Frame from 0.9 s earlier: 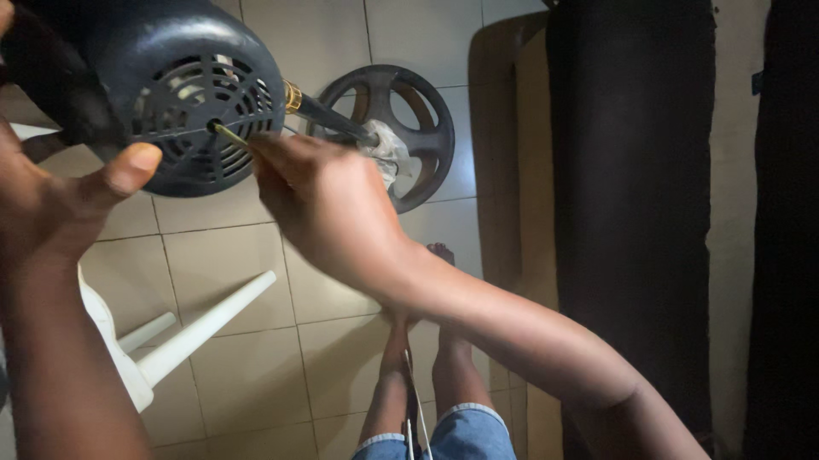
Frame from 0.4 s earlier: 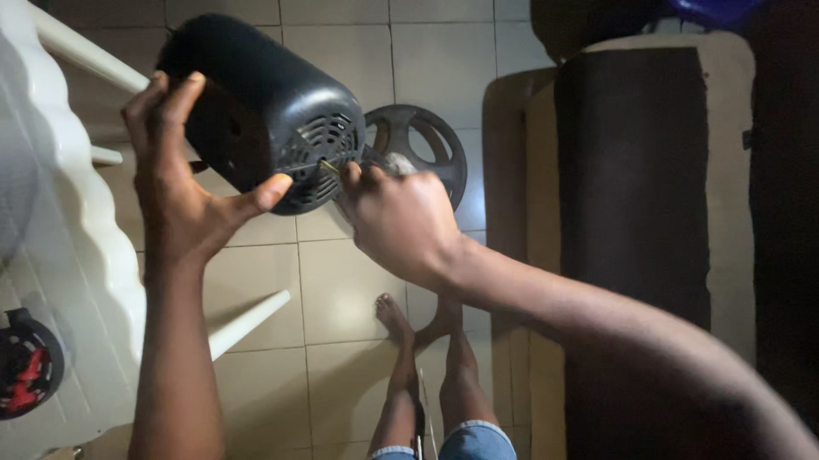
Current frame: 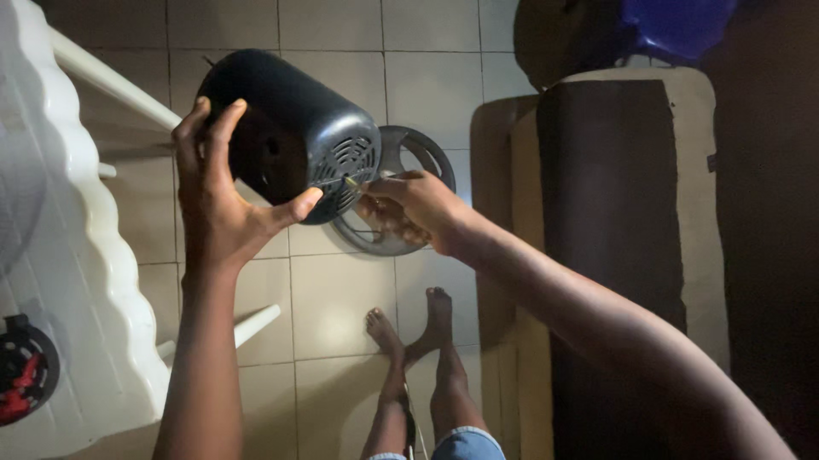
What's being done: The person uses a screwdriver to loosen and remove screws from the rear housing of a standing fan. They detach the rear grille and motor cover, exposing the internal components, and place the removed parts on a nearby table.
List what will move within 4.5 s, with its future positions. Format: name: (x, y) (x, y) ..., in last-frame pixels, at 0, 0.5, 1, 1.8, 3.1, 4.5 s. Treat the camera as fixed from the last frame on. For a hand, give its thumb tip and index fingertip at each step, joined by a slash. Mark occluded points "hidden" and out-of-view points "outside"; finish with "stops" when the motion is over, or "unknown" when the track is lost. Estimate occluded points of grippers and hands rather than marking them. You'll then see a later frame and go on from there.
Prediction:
yellow screwdriver: (365, 189) (372, 188) (369, 201) (335, 188) (321, 179) (336, 183)
standing fan's black motor housing: (292, 134) (292, 132) (265, 122) (238, 140) (254, 142) (256, 140)
left hand: (321, 196)/(238, 105) (324, 192)/(238, 100) (275, 192)/(193, 97) (224, 178)/(174, 116) (242, 189)/(175, 107) (245, 193)/(172, 106)
right hand: (370, 183)/(366, 210) (369, 202)/(365, 193) (386, 221)/(376, 198) (345, 205)/(342, 184) (334, 184)/(319, 182) (354, 207)/(349, 177)

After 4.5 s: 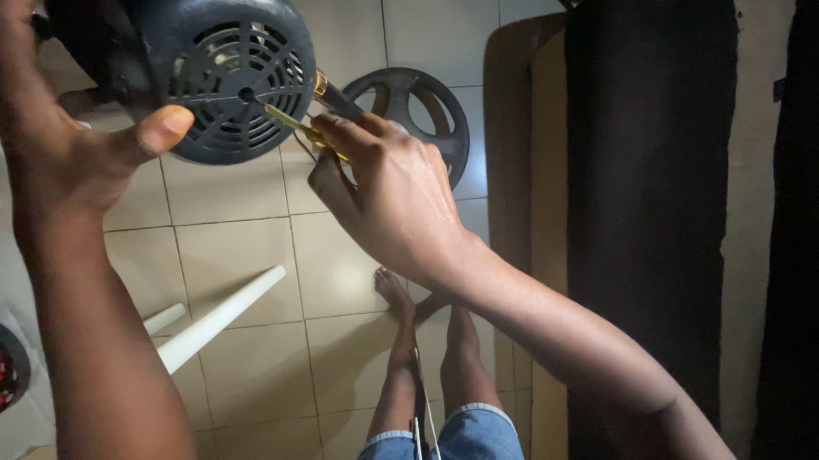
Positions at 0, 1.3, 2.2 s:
yellow screwdriver: (305, 130) (295, 130) (286, 114)
left hand: (189, 145)/(69, 21) (188, 137)/(94, 30) (194, 142)/(86, 24)
right hand: (331, 164)/(324, 122) (308, 163)/(297, 125) (313, 141)/(296, 98)

